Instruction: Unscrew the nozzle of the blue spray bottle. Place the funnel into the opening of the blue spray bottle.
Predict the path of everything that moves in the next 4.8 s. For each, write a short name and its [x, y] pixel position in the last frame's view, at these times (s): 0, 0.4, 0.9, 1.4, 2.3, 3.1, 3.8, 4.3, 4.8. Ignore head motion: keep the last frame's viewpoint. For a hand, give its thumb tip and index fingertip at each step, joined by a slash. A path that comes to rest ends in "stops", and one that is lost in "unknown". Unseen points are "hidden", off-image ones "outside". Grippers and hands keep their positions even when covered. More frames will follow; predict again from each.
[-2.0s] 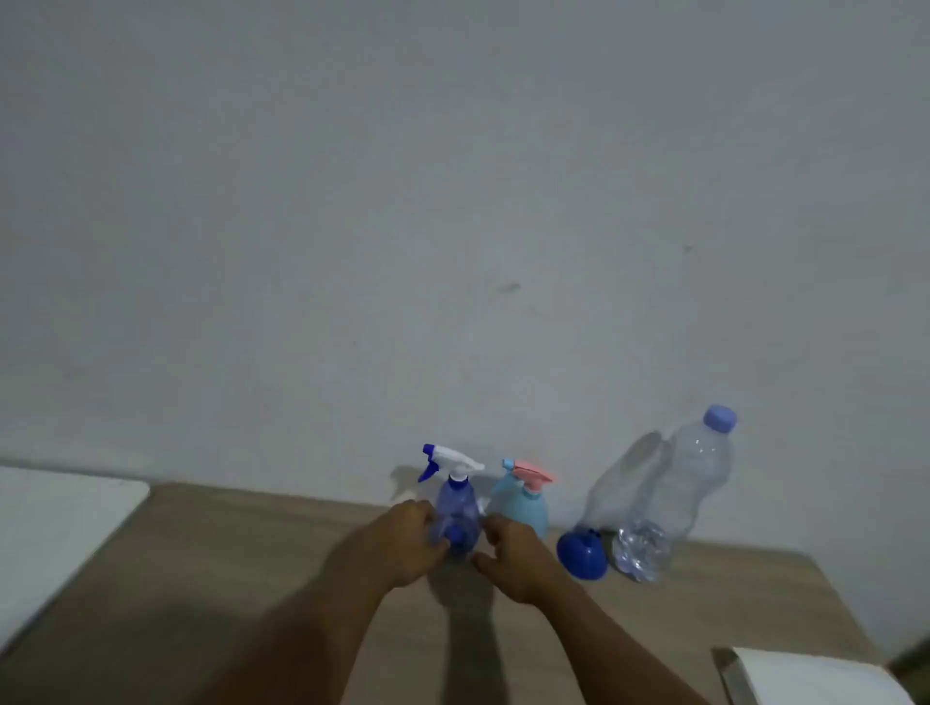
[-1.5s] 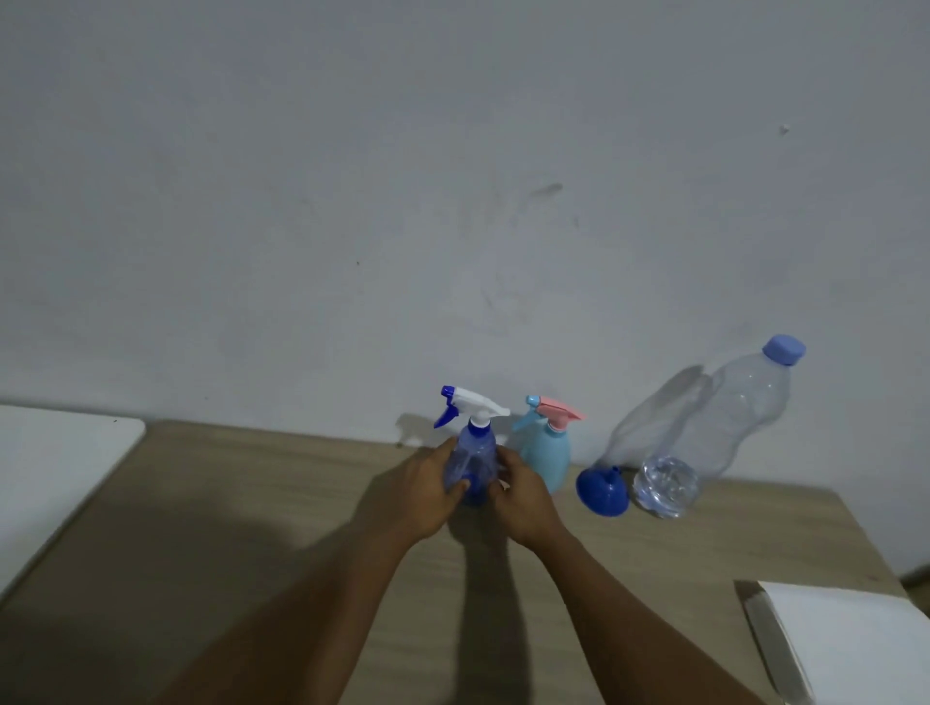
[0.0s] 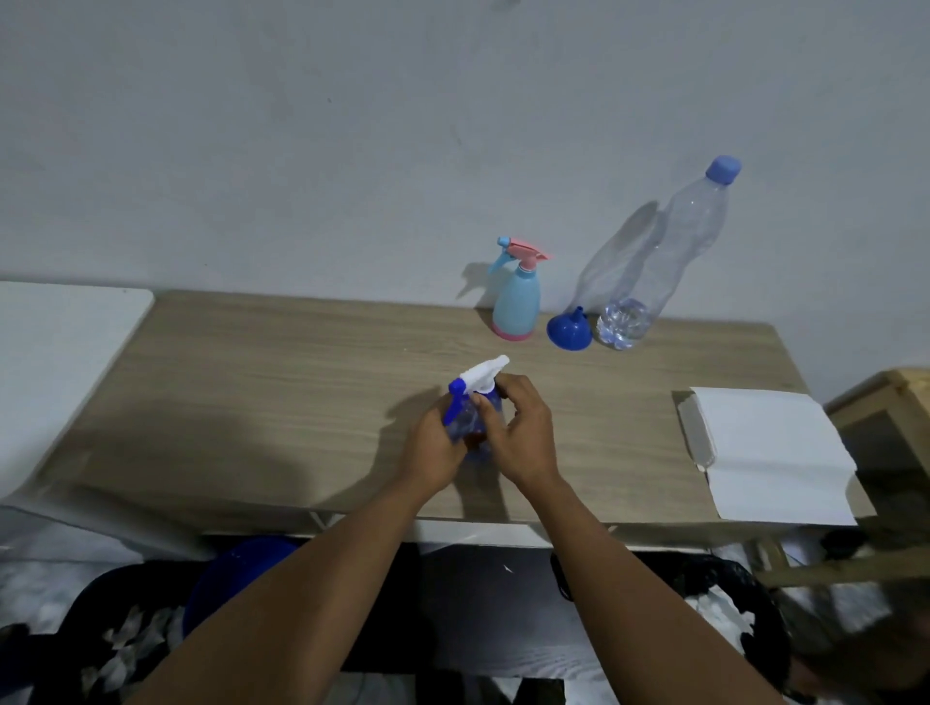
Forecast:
translucent blue spray bottle: [475, 427] [469, 424] [467, 427] [470, 423] [479, 422] [482, 419] [485, 413] [489, 410] [484, 417]
white and blue spray nozzle: [478, 378] [488, 386] [485, 386] [489, 384] [592, 285] [530, 398] stops
blue funnel: [570, 330] [570, 330] [570, 330] [570, 330] [570, 330] [570, 330] [566, 330] [572, 366] [565, 358]
left hand: [470, 433]/[472, 418] [477, 430]/[478, 398] [478, 434]/[472, 397] [479, 431]/[472, 395] [489, 440]/[471, 394] [486, 439]/[470, 393] [485, 438]/[469, 395] [485, 436]/[477, 391] [481, 442]/[468, 396]
right hand: [478, 396]/[482, 384] [482, 404]/[490, 377] [482, 407]/[496, 378] [479, 398]/[486, 374] [590, 309]/[602, 339] [541, 391]/[560, 404] [553, 339]/[584, 329] [555, 377]/[586, 364] [553, 370]/[587, 349]

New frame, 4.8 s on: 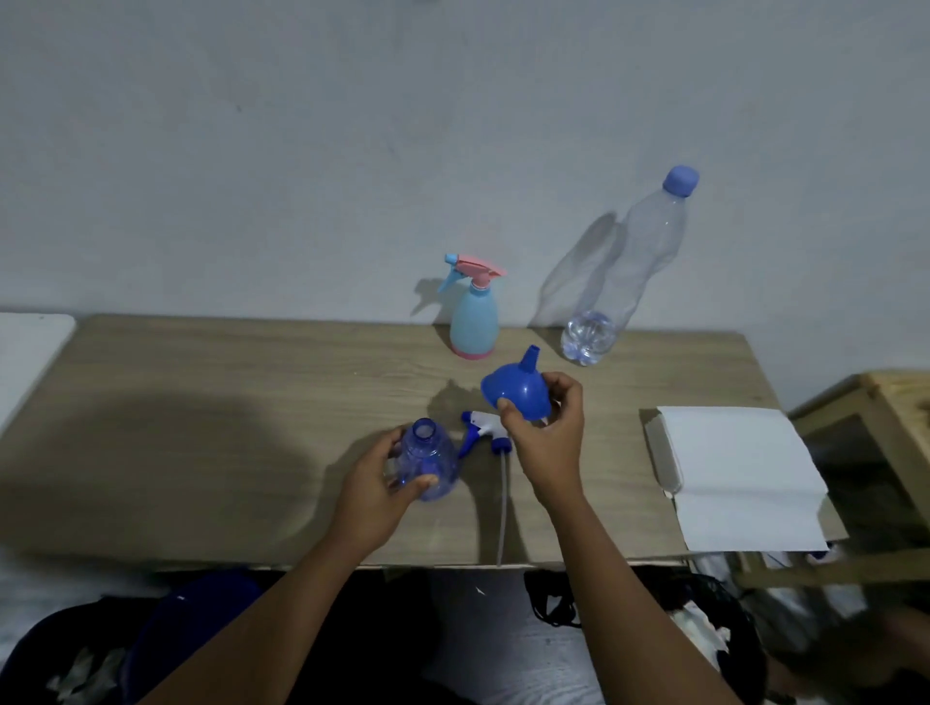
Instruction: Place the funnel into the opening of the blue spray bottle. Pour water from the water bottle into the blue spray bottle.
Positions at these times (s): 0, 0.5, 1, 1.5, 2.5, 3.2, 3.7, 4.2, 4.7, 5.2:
translucent blue spray bottle: [427, 459] [424, 467] [423, 467] [419, 468] [413, 477] [465, 470] stops
blue funnel: [517, 388] [499, 395] [502, 411] [464, 408] [425, 414] stops
clear plastic water bottle: [628, 272] [628, 272] [628, 272] [628, 272] [628, 272] [628, 272] [631, 276] [624, 356] [612, 388] [612, 390]
light blue bottle cap: [680, 180] [680, 180] [680, 180] [680, 180] [680, 180] [680, 180] [685, 183] [687, 256] [675, 298] [686, 296]
left hand: [429, 482]/[413, 432] [438, 479]/[411, 432] [434, 477]/[414, 428] [432, 480]/[415, 436] [440, 488]/[406, 436] [606, 411]/[575, 387] [663, 262]/[622, 216] [653, 351]/[610, 285] [670, 387]/[600, 308] [673, 365]/[620, 297]
right hand: [503, 404]/[539, 379] [506, 412]/[503, 392] [507, 412]/[495, 394] [437, 433]/[473, 373] [511, 420]/[524, 392] [645, 359]/[653, 340] [679, 249]/[681, 224] [688, 336]/[689, 293] [683, 359]/[679, 325] [648, 296]/[661, 276]

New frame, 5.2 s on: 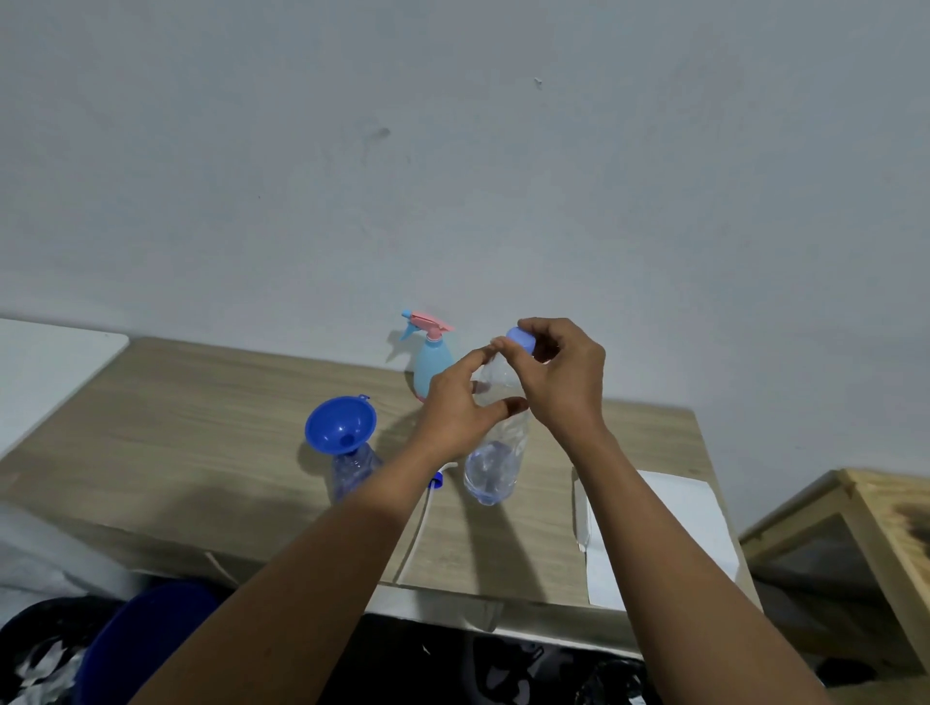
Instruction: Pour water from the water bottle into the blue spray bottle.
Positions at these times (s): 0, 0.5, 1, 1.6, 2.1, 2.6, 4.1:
translucent blue spray bottle: [355, 471] [355, 471] [355, 471] [355, 471] [355, 471] [355, 471] [333, 489]
clear plastic water bottle: [500, 424] [503, 419] [505, 419] [505, 421] [506, 419] [508, 415] [445, 452]
light blue bottle cap: [520, 340] [525, 336] [526, 335] [528, 335] [561, 318] [521, 531] hidden
left hand: [528, 400]/[499, 344] [530, 398]/[501, 341] [533, 399]/[502, 343] [533, 397]/[505, 341] [532, 399]/[504, 342] [531, 401]/[502, 342] [351, 467]/[305, 398]
right hand: [502, 340]/[519, 327] [510, 336]/[529, 296] [517, 341]/[547, 285] [517, 345]/[524, 316] [552, 326]/[561, 309] [522, 544]/[516, 541] [409, 436]/[443, 368]

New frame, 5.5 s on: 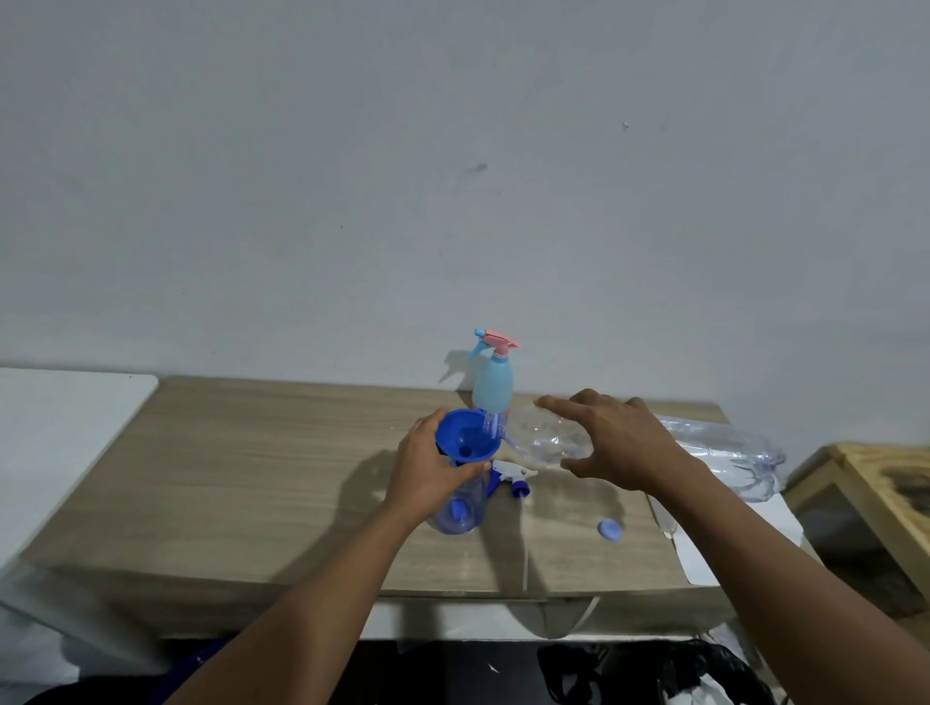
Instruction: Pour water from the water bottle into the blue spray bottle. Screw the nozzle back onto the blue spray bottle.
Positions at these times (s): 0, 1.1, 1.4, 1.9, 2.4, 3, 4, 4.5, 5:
translucent blue spray bottle: [459, 503] [465, 507] [468, 510] [469, 508] [469, 505] [462, 490] [424, 478] stops
white and blue spray nozzle: [510, 474] [510, 474] [510, 474] [510, 474] [510, 474] [510, 474] [510, 474] [507, 476] [487, 356]
blue funnel: [468, 436] [470, 441] [471, 444] [471, 443] [471, 443] [491, 415] [461, 530] stops
clear plastic water bottle: [639, 448] [598, 462] [613, 436] [604, 431] [610, 420] stops
left hand: [494, 465]/[472, 418] [494, 474]/[465, 417] [492, 474]/[462, 415] [495, 477]/[449, 407] [488, 484]/[436, 405] [467, 481]/[458, 458] [432, 471]/[421, 446] stops
right hand: [558, 454]/[540, 390] [562, 451]/[579, 384] [599, 423]/[651, 380] [593, 419]/[648, 383] [506, 464]/[540, 418] [467, 436]/[513, 401] [452, 561]/[466, 500] [516, 483]/[519, 492] [491, 372]/[497, 364]

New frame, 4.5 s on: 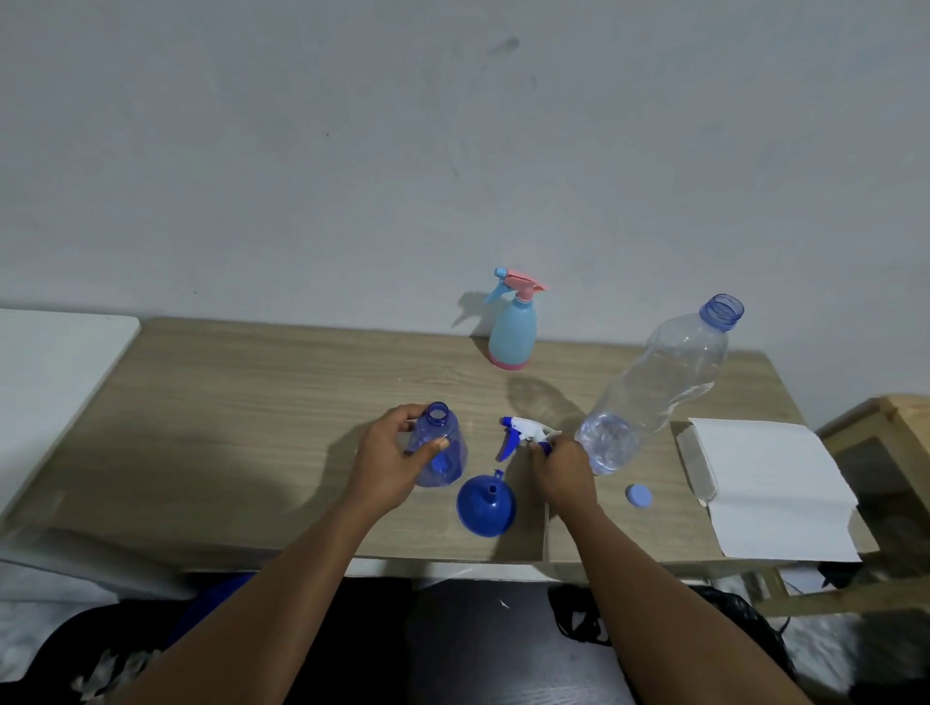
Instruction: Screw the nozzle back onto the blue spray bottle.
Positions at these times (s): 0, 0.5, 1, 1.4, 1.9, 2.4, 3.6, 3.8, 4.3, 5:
white and blue spray nozzle: [526, 433] [509, 304] [454, 285] [437, 320] [425, 335] [422, 392] [433, 387] [432, 384] [448, 387] [449, 394]
left hand: [444, 440]/[432, 410] [443, 443]/[432, 413] [444, 442]/[432, 410] [446, 440]/[431, 410] [446, 437]/[431, 410] [425, 446]/[431, 411] [430, 439]/[436, 414] [429, 445]/[432, 411] [424, 448]/[432, 423] [430, 441]/[429, 416]
right hand: [538, 447]/[541, 456] [519, 330]/[525, 319] [461, 315]/[471, 299] [447, 347]/[456, 328] [434, 360]/[441, 347] [430, 419]/[432, 396] [420, 420]/[442, 411] [417, 430]/[446, 395] [425, 420]/[448, 415] [432, 417]/[443, 403]

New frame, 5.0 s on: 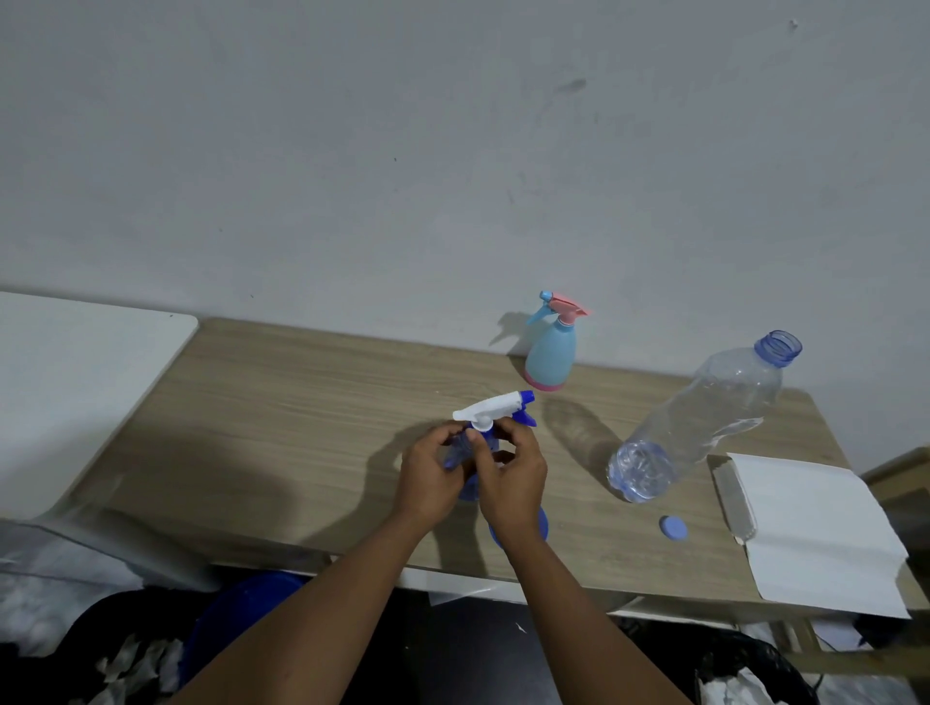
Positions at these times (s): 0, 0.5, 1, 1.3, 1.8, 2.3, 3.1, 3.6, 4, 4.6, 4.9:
translucent blue spray bottle: [466, 464] [470, 464] [468, 465] [469, 464] [468, 465] [465, 470] [527, 544] [527, 547] [486, 426] [493, 424] [475, 382]
white and blue spray nozzle: [493, 410] [492, 409] [491, 407] [491, 407] [494, 409] [497, 408] [476, 432] [481, 428] [502, 344] [506, 367] [485, 327]
left hand: [470, 455]/[470, 430] [465, 463]/[467, 434] [467, 461]/[469, 431] [469, 461]/[470, 431] [476, 459]/[472, 429] [480, 491]/[468, 451] [407, 533]/[355, 466] stops
right hand: [475, 431]/[486, 418] [468, 438]/[489, 424] [471, 435]/[485, 416] [475, 435]/[486, 421] [473, 427]/[474, 425] [470, 426]/[503, 388] [460, 412]/[472, 457] [471, 413]/[483, 440] [505, 361]/[507, 364] [480, 419]/[519, 385] [465, 379]/[491, 353]

